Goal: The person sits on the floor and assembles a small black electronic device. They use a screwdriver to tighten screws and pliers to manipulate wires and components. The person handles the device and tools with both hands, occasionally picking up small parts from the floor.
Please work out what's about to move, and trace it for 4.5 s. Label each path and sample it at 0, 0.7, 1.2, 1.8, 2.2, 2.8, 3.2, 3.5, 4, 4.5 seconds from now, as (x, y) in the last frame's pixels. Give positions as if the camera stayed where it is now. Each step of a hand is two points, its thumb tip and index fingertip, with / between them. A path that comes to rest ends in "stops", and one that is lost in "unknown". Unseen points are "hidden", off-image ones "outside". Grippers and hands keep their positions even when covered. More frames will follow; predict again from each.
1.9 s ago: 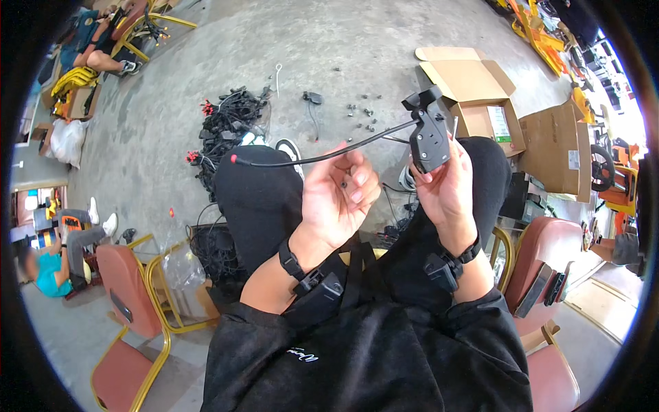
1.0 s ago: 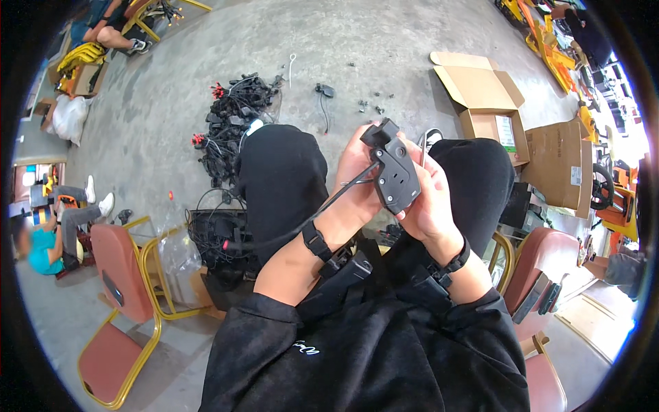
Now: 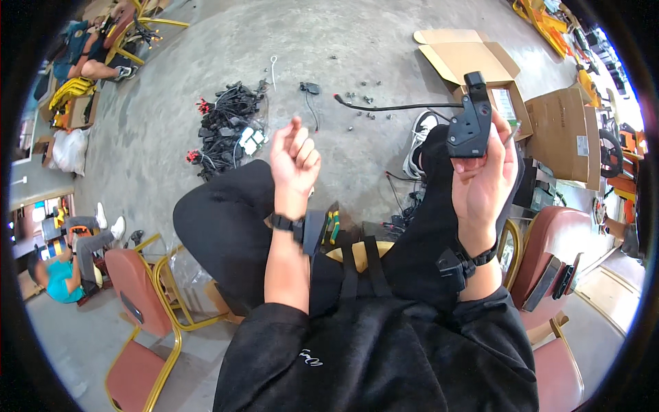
black lever housing with cable: (470, 122) (465, 173) (459, 162) (433, 157) (403, 162) (381, 146) (363, 165) (365, 173) (366, 167) (372, 153)
silver L-shaped hex key: (512, 135) (451, 166) (448, 157) (477, 158) (447, 170) (429, 158) (411, 161) (410, 163) (412, 166) (430, 164)
small metal coil spring: hidden hidden hidden (383, 84) (378, 136) (378, 150) (373, 149) (369, 148) (371, 149) (390, 141)
left hand: (287, 126)/(296, 119) (359, 122)/(354, 113) (361, 122)/(356, 116) (373, 85)/(374, 88) (369, 135)/(376, 127) (365, 154)/(371, 137) (359, 153)/(367, 136) (359, 152)/(363, 137) (354, 153)/(355, 127) (338, 153)/(351, 174)
right hand: (494, 125)/(482, 103) (472, 183)/(477, 161) (470, 172)/(469, 149) (446, 163)/(440, 147) (412, 170)/(412, 150) (386, 150)/(388, 128) (370, 162)/(368, 142) (367, 164)/(365, 144) (372, 165)/(368, 146) (386, 155)/(384, 134)

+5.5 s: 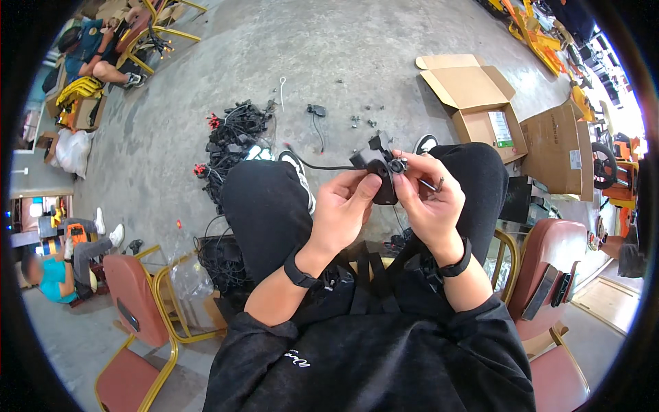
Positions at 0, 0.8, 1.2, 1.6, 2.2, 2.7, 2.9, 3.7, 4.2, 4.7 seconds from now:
black lever housing with cable: (379, 173) (372, 184) (369, 184) (365, 182) (362, 192) (377, 183) (374, 187) (371, 191) stops
silver L-shaped hex key: (432, 186) (431, 192) (427, 192) (413, 190) (412, 171) (442, 198) (417, 177) (415, 189) stops
small metal coil spring: (397, 165) (396, 176) (393, 175) (387, 172) (385, 185) (392, 175) (389, 187) hidden hidden hidden
left hand: (373, 178)/(382, 182) (364, 184)/(372, 184) (362, 183)/(370, 186) (352, 167)/(356, 199) (354, 174)/(347, 206) (367, 179)/(378, 186) (362, 188)/(370, 200) (363, 191)/(377, 192) (369, 193)/(377, 195) (362, 194)/(379, 197)
right hand: (391, 178)/(396, 150) (396, 188)/(396, 163) (397, 187)/(395, 164) (388, 190)/(390, 164) (388, 194)/(392, 175) (392, 189)/(395, 162) (392, 196)/(396, 178) (402, 215)/(392, 187) (402, 215)/(394, 195) (396, 213)/(395, 199)

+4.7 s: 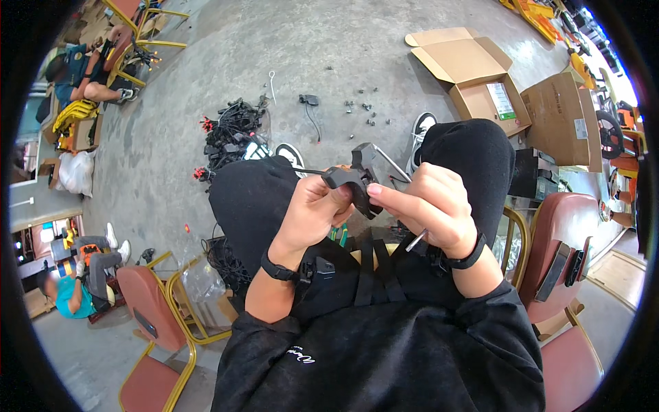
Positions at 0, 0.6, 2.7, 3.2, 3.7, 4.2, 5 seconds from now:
silver L-shaped hex key: (399, 172) (402, 197) (400, 171) (410, 221) (425, 214) (430, 214) (431, 209)
left hand: (342, 184)/(365, 185) (345, 185)/(357, 200) (345, 182)/(355, 204) (342, 178)/(354, 200) (345, 174)/(357, 195) (343, 175)/(355, 193) (353, 177)/(368, 182)
right hand: (383, 201)/(377, 187) (378, 196)/(375, 167) (379, 192)/(378, 168) (376, 192)/(374, 160) (380, 187)/(382, 166) (385, 190)/(383, 166) (386, 187)/(391, 177)

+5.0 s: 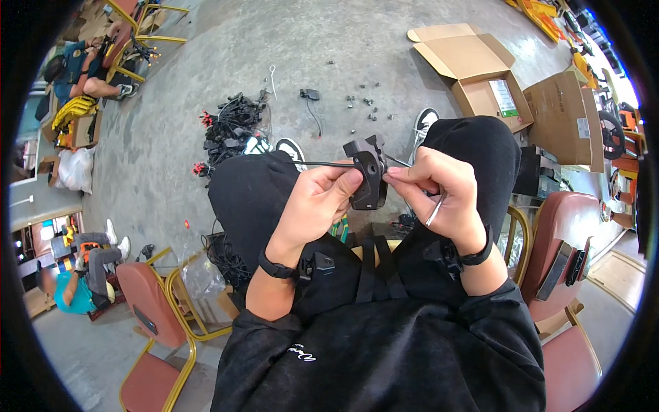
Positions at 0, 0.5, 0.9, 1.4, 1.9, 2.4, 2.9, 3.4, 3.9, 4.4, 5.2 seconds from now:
black lever housing with cable: (369, 175) (365, 179) (364, 177) (364, 176) (363, 176) (366, 183) (372, 193) (341, 151) (290, 128) (315, 136) (344, 153)
silver L-shaped hex key: (436, 206) (430, 206) (427, 206) (434, 209) (435, 211) (436, 215) (433, 192) (415, 164) (389, 223) (384, 207) (443, 196)
small dark screw: hidden hidden hidden hidden hidden hidden hidden hidden (321, 178) (334, 185) hidden
left hand: (356, 173)/(371, 178) (353, 176)/(370, 177) (351, 175)/(370, 177) (350, 172)/(366, 186) (347, 169)/(360, 193) (351, 180)/(362, 197) (356, 189)/(372, 202) (315, 147)/(355, 171) (294, 133)/(309, 126) (313, 140)/(332, 136) (327, 154)/(346, 179)
right hand: (389, 183)/(395, 173) (386, 186)/(382, 149) (389, 183)/(383, 152) (389, 188)/(390, 169) (386, 191)/(388, 171) (388, 189)/(389, 173) (380, 195)/(394, 157) (394, 166)/(402, 142) (360, 207)/(353, 192) (352, 187)/(346, 164) (390, 170)/(398, 148)

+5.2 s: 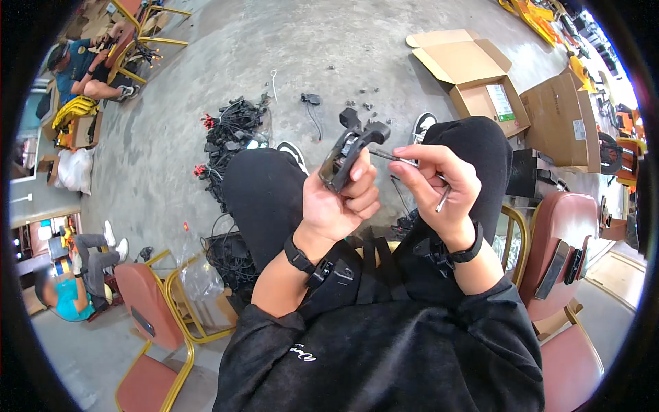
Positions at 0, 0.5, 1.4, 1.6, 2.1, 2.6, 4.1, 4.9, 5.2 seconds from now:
black lever housing with cable: (348, 151) (358, 155) (369, 176) (377, 188) (376, 198) (377, 199) (423, 174) (424, 161) (389, 178)
silver L-shaped hex key: (443, 192) (443, 193) (443, 186) (431, 179) (429, 209) (431, 212) (401, 141) (405, 145) (427, 199)
left hand: (332, 152)/(350, 176) (334, 147)/(357, 180) (347, 153)/(374, 190) (363, 167)/(388, 193) (350, 170)/(389, 199) (354, 175)/(392, 207) (351, 176)/(359, 164) (330, 138)/(347, 128) (329, 135)/(352, 130)
right hand: (392, 167)/(400, 146) (389, 170)/(396, 150) (382, 185)/(404, 171) (379, 206)/(403, 166) (379, 219)/(386, 171) (382, 218)/(385, 175) (414, 187)/(428, 155) (419, 174)/(430, 144) (384, 195)/(397, 161)

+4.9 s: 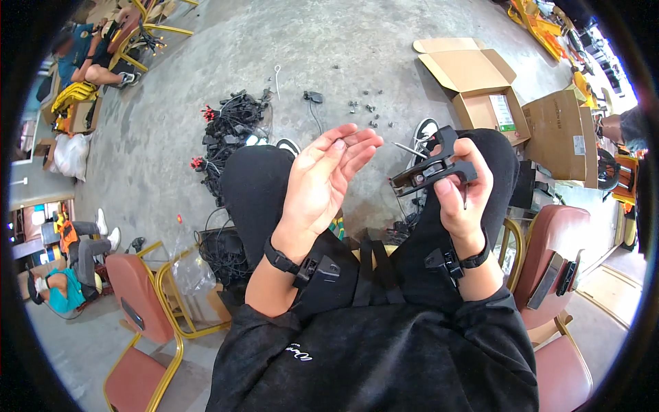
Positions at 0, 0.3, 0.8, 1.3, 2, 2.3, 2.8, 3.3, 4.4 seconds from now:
black lever housing with cable: (432, 169) (396, 184) (382, 182) (380, 180) (394, 192) (391, 201) (392, 207) stops
silver L-shaped hex key: (414, 151) (433, 206) (425, 207) (420, 206) (419, 180) (432, 222) (436, 222) (437, 219) (439, 215)
small dark screw: hidden hidden hidden hidden hidden (368, 182) (372, 193) (380, 197) (382, 199)
left hand: (339, 139)/(355, 129) (339, 136)/(362, 132) (362, 153)/(384, 130) (364, 161)/(378, 128) (359, 189)/(351, 169) (369, 193)/(360, 167) (374, 201)/(368, 183) (374, 203)/(376, 188) (372, 207)/(376, 191)
right hand: (427, 181)/(439, 152) (390, 200)/(406, 167) (380, 200)/(389, 162) (378, 204)/(386, 163) (391, 209)/(400, 180) (386, 217)/(394, 182) (387, 226)/(396, 186) (390, 226)/(397, 188) (392, 220)/(394, 184)

